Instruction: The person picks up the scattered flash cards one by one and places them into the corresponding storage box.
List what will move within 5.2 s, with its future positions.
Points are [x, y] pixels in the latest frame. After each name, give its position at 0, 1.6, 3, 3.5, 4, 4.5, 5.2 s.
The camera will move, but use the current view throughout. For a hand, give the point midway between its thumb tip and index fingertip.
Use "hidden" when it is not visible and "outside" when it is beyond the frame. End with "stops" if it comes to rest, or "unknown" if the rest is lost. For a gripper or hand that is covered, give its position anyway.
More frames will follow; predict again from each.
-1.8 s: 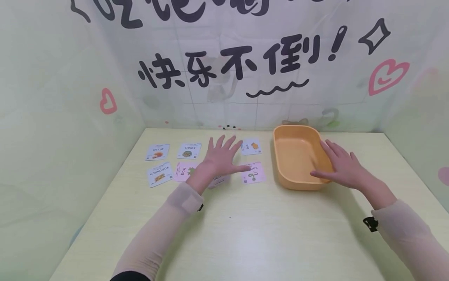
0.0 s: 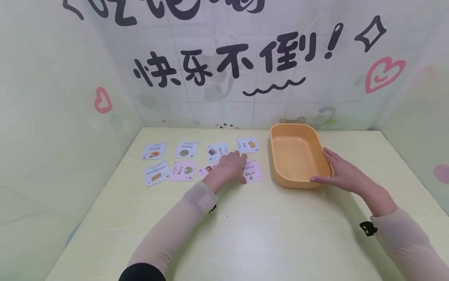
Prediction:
pink snake flash card: [250, 171] [247, 168] [272, 147] [289, 152] [296, 162] [297, 171] [297, 171]
left hand: [240, 170] [235, 158] [251, 147] [270, 148] [280, 154] [280, 157] [265, 156]

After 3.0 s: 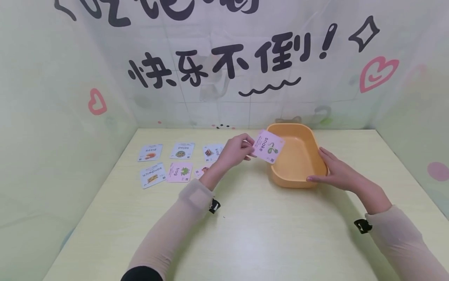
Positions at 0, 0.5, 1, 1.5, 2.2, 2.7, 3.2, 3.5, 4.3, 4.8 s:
pink snake flash card: [268, 147] [285, 152] [292, 162] [293, 171] stops
left hand: [248, 147] [266, 148] [276, 154] [276, 157] [261, 157] [240, 160] [218, 163] [210, 165] [202, 174] [201, 174]

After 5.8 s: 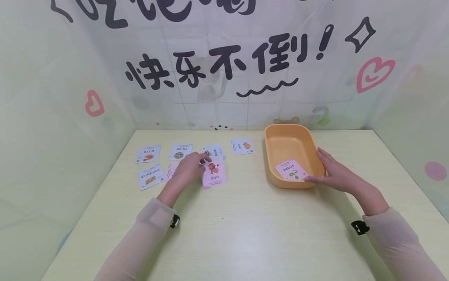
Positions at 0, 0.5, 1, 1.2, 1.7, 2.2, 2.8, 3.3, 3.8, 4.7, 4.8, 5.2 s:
pink lion flash card: [214, 174] [217, 171] [225, 167] [228, 164] [236, 157] [250, 153] [272, 151] [284, 159] [286, 171] stops
left hand: [202, 164] [206, 161] [213, 156] [216, 155] [224, 148] [236, 143] [257, 143] [271, 150] [260, 148] [191, 152] [182, 153] [151, 162]

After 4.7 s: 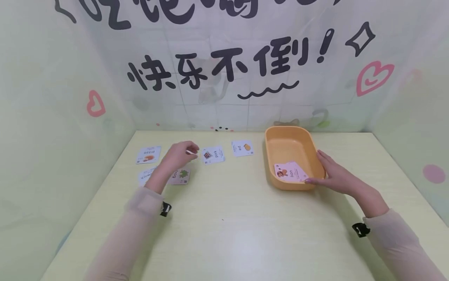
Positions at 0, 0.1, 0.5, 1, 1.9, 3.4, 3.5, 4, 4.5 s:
blue sandwich flash card: [145, 177] [145, 177] [145, 177] [145, 177] [151, 179] [154, 171] [155, 170] [166, 169] [174, 167]
left hand: [192, 153] [183, 154] [152, 163] [138, 177] [138, 178] [135, 165] [137, 164] [147, 162] [156, 160]

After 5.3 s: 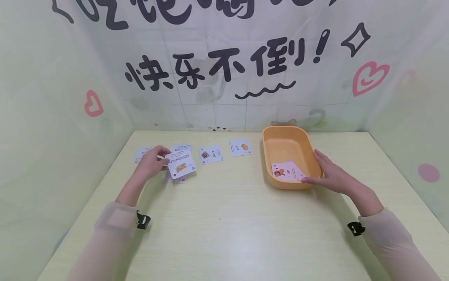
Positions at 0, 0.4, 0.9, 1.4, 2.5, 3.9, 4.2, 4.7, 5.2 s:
blue sandwich flash card: [180, 164] [188, 162] [202, 157] [219, 153] [266, 152] [282, 173] stops
left hand: [164, 157] [171, 154] [185, 149] [203, 145] [251, 142] [265, 152] [252, 150] [229, 150] [198, 154]

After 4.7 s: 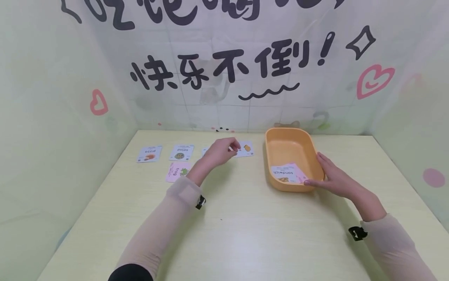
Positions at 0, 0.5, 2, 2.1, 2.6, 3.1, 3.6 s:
pink frog flash card: [179, 172] [179, 172] [182, 172] [182, 172] [181, 173] [184, 170] [190, 167]
left hand: [232, 151] [201, 154] [173, 171] [174, 171] [172, 168] [172, 162] [177, 160]

